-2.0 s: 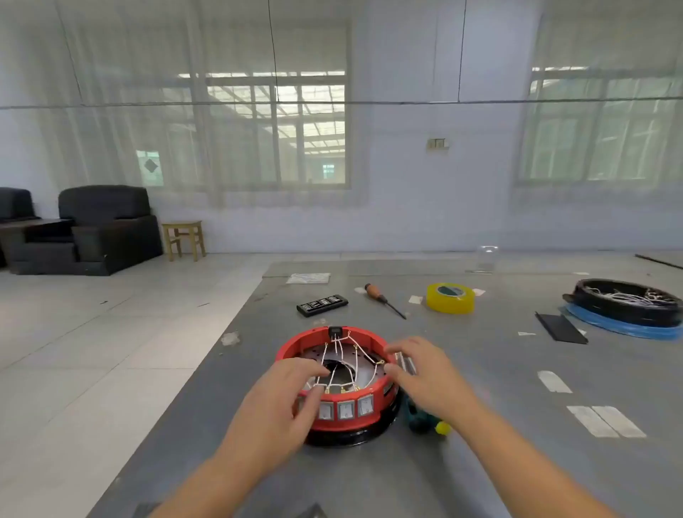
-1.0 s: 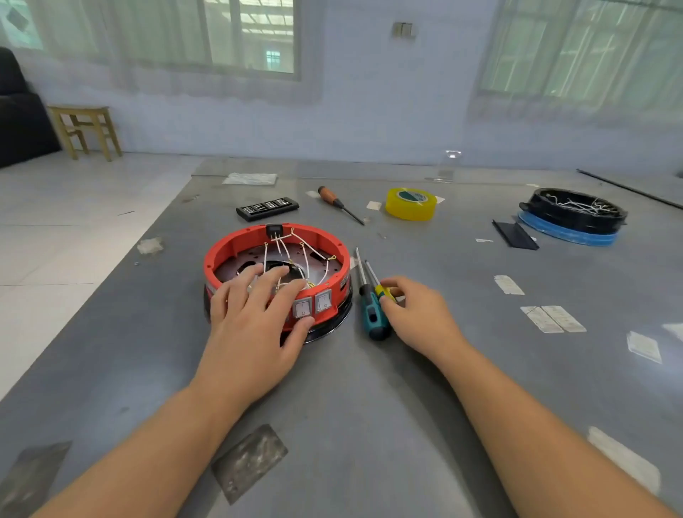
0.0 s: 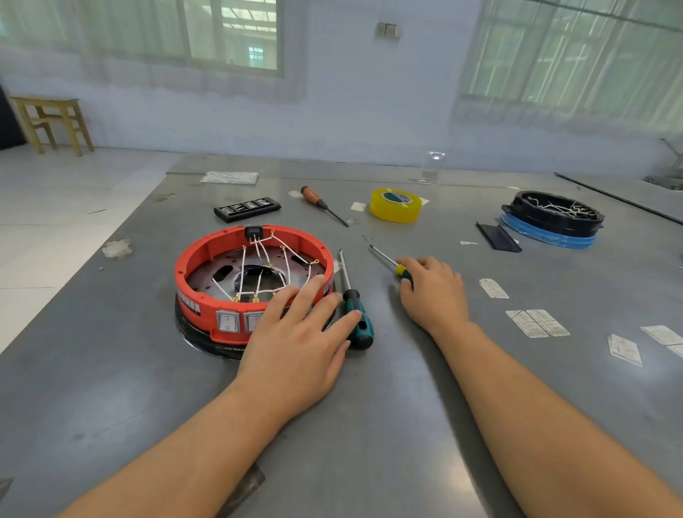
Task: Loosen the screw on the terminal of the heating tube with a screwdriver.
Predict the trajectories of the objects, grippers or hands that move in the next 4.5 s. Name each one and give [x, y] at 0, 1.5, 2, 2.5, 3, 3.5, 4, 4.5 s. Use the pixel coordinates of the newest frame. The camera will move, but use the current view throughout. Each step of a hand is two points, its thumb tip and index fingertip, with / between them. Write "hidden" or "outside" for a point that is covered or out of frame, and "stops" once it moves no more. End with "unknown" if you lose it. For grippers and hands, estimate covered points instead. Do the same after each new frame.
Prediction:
red and black round cooker base with wiring: [254, 286] [232, 278] [244, 254] [248, 227] [266, 207] [220, 203] [186, 196] [188, 200]
teal-handled screwdriver: [351, 298] [315, 306] [328, 308] [307, 306] [323, 271] [292, 288] [308, 283] [278, 286]
left hand: [339, 338]/[345, 310] [188, 268]/[170, 276] [192, 249]/[168, 223] [246, 282]/[211, 256] [265, 267]/[247, 250] [246, 278]/[226, 259] [226, 269]/[182, 261] [222, 272]/[177, 259]
right hand: [408, 277]/[402, 261] [308, 262]/[321, 285] [322, 261]/[330, 265] [312, 265]/[311, 269] [322, 248]/[327, 261] [310, 237]/[301, 260] [329, 258]/[314, 272] [315, 295]/[316, 293]

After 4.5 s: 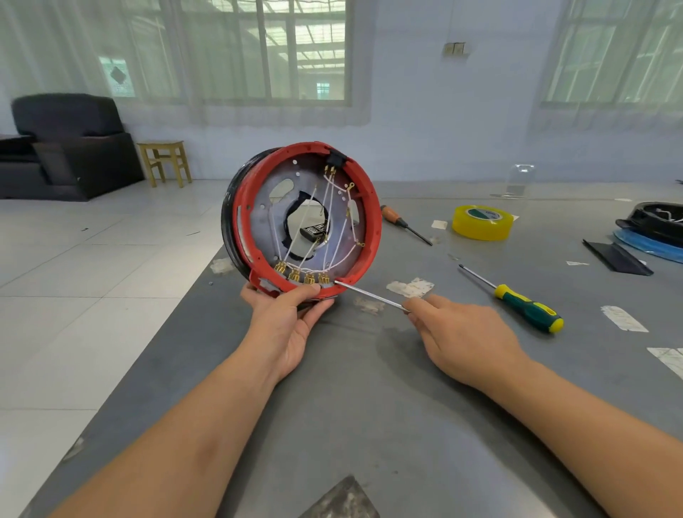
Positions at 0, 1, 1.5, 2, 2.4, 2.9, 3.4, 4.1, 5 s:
red and black round cooker base with wiring: [302, 219] [315, 223] [331, 226] [314, 223] [293, 219] [295, 221] [317, 221] [326, 223] [315, 221]
teal-handled screwdriver: [397, 305] [397, 306] [400, 309] [393, 313] [382, 314] [385, 311] [401, 306] [399, 307] [392, 308]
left hand: [319, 289]/[278, 275] [324, 293]/[275, 260] [331, 300]/[293, 266] [324, 298]/[287, 275] [318, 288]/[281, 277] [316, 285]/[290, 273] [316, 292]/[285, 267] [319, 293]/[293, 263] [313, 287]/[291, 270]
right hand: [412, 316]/[411, 313] [415, 313]/[416, 311] [419, 308]/[405, 303] [413, 320]/[405, 315] [406, 327]/[391, 315] [405, 322]/[396, 313] [420, 311]/[404, 302] [417, 312]/[399, 300] [409, 316]/[393, 302]

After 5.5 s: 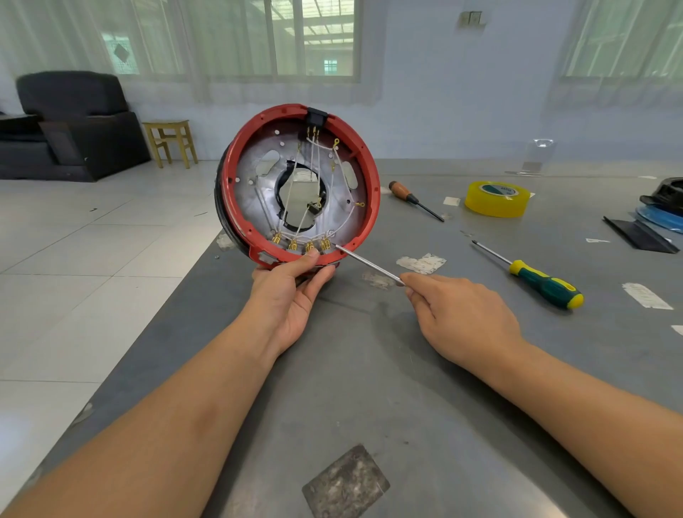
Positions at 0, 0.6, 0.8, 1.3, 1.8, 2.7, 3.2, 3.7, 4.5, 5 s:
red and black round cooker base with wiring: [298, 187] [307, 191] [319, 192] [310, 197] [302, 195] [302, 197] [304, 198] [302, 198] [314, 194] [322, 195]
teal-handled screwdriver: [395, 278] [400, 277] [397, 282] [409, 276] [405, 279] [403, 280] [400, 281] [398, 282] [406, 282] [397, 286]
left hand: [320, 255]/[307, 252] [316, 250]/[304, 250] [318, 249]/[306, 248] [312, 254]/[311, 253] [309, 256]/[302, 251] [317, 235]/[288, 241] [308, 249]/[277, 244] [311, 251]/[276, 246] [313, 257]/[301, 248] [313, 266]/[301, 255]
right hand: [410, 289]/[404, 279] [418, 287]/[409, 276] [414, 291]/[406, 280] [430, 285]/[424, 279] [423, 287]/[414, 278] [417, 292]/[409, 279] [415, 293]/[407, 279] [414, 295]/[408, 284] [423, 292]/[416, 284] [414, 294]/[405, 283]

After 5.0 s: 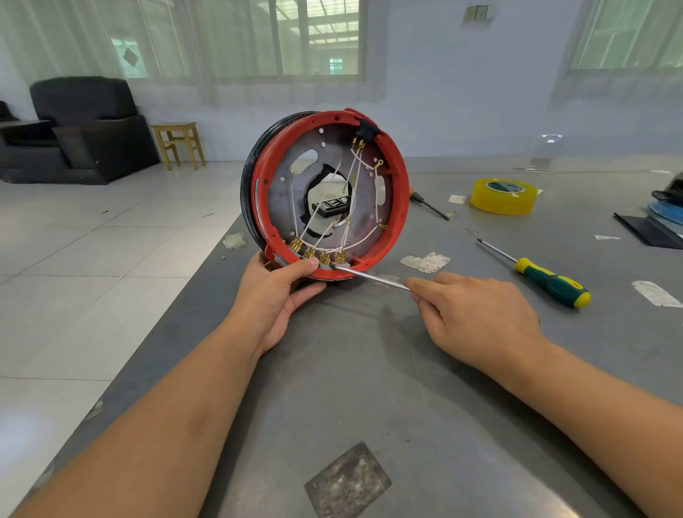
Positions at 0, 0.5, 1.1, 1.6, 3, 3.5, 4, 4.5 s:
red and black round cooker base with wiring: [326, 195] [330, 196] [326, 195] [320, 193] [316, 193] [309, 193] [321, 193] [314, 194]
right hand: [417, 292]/[408, 281] [423, 281]/[413, 279] [409, 297]/[399, 289] [419, 294]/[406, 283] [418, 294]/[396, 270] [412, 291]/[398, 274] [418, 290]/[409, 280] [409, 293]/[404, 280]

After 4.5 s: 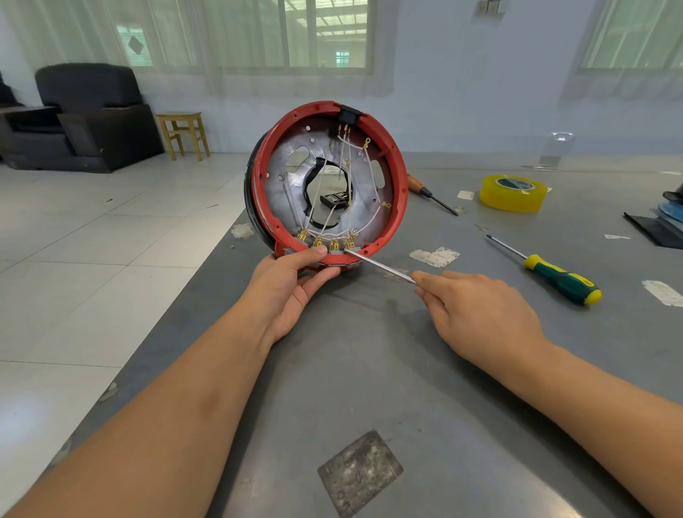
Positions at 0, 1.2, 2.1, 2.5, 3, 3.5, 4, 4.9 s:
red and black round cooker base with wiring: [327, 185] [316, 182] [315, 174] [307, 175] [309, 175] [323, 179] [338, 185] [336, 185]
teal-handled screwdriver: [407, 278] [400, 282] [375, 275] [398, 301] [394, 293] [403, 299] [413, 305] [437, 296]
left hand: [326, 254]/[321, 248] [326, 256]/[298, 241] [328, 252]/[308, 240] [325, 248]/[312, 237] [325, 249]/[313, 242] [326, 251]/[316, 245] [329, 245]/[294, 228] [316, 259]/[300, 239]
right hand: [421, 286]/[415, 273] [422, 292]/[398, 261] [413, 300]/[374, 257] [401, 296]/[367, 262] [400, 294]/[366, 260] [407, 297]/[373, 263] [411, 307]/[403, 297] [445, 315]/[442, 287]

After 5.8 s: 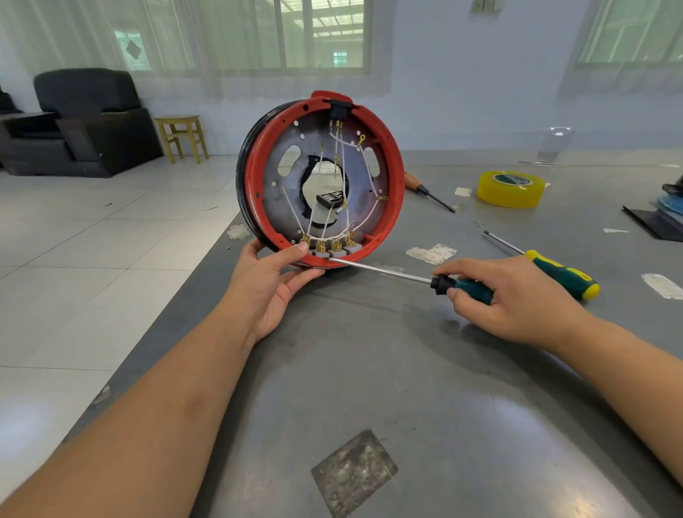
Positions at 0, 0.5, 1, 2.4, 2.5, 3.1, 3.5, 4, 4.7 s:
red and black round cooker base with wiring: [321, 181] [319, 180] [320, 181] [304, 179] [300, 180] [301, 180] [308, 180] [306, 179] [286, 178]
teal-handled screwdriver: [439, 283] [436, 283] [436, 285] [429, 279] [427, 279] [433, 279] [432, 281] [428, 283] [406, 289]
left hand: [308, 249]/[286, 234] [308, 253]/[280, 233] [312, 259]/[279, 233] [305, 252]/[287, 240] [304, 250]/[287, 239] [302, 249]/[289, 239] [304, 250]/[292, 239] [300, 247]/[291, 241] [295, 243]/[297, 241]
right hand: [454, 290]/[432, 274] [452, 290]/[431, 275] [449, 291]/[432, 280] [439, 291]/[427, 266] [439, 292]/[426, 265] [444, 289]/[433, 270] [443, 289]/[430, 271] [437, 293]/[425, 272] [413, 298]/[408, 288]

